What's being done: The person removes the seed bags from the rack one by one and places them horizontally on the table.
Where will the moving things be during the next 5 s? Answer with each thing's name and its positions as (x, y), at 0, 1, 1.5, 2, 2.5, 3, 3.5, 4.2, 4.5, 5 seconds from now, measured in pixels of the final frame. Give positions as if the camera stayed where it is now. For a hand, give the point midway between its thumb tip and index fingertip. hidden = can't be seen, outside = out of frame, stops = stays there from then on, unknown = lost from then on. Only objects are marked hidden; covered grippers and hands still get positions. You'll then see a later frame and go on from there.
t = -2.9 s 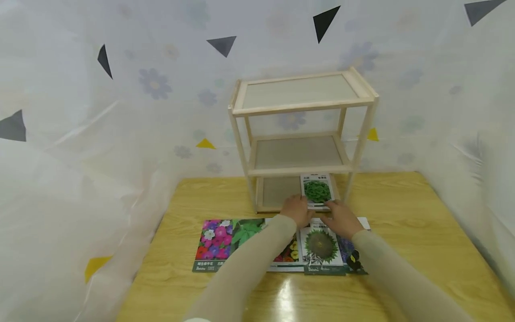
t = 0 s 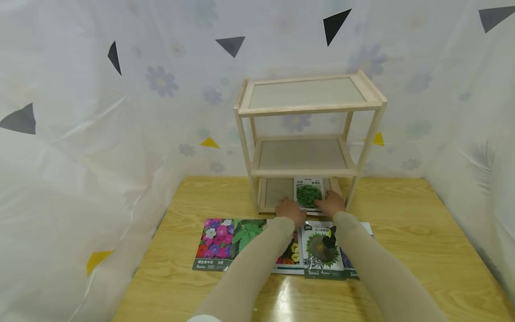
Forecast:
white seed bag with green mint leaves picture: (309, 195) (311, 203) (311, 212) (315, 218) (327, 225) (341, 233) (352, 245) (379, 245) (385, 247) (399, 249)
left hand: (302, 207) (300, 213) (298, 207) (298, 202) (313, 211) (329, 226) (341, 235) (368, 258) (375, 262) (394, 282)
right hand: (324, 196) (329, 202) (328, 209) (333, 215) (343, 225) (360, 236) (369, 239) (398, 221) (402, 224) (417, 231)

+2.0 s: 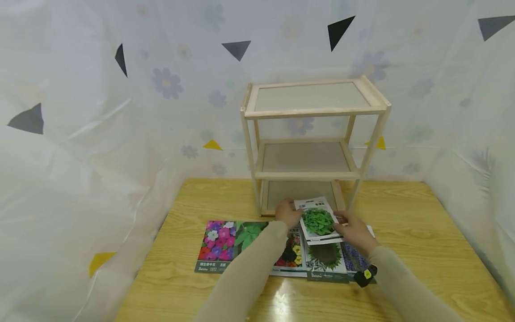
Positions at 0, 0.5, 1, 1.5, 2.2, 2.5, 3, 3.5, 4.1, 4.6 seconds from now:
white seed bag with green mint leaves picture: (318, 221) (329, 228) (343, 236) (355, 248) (382, 248) (387, 250) (401, 252) stops
left hand: (300, 204) (316, 214) (332, 229) (344, 238) (371, 261) (378, 265) (397, 284) (406, 302) unknown
right hand: (336, 217) (345, 228) (363, 238) (371, 241) (400, 224) (404, 227) (419, 234) (413, 239) stops

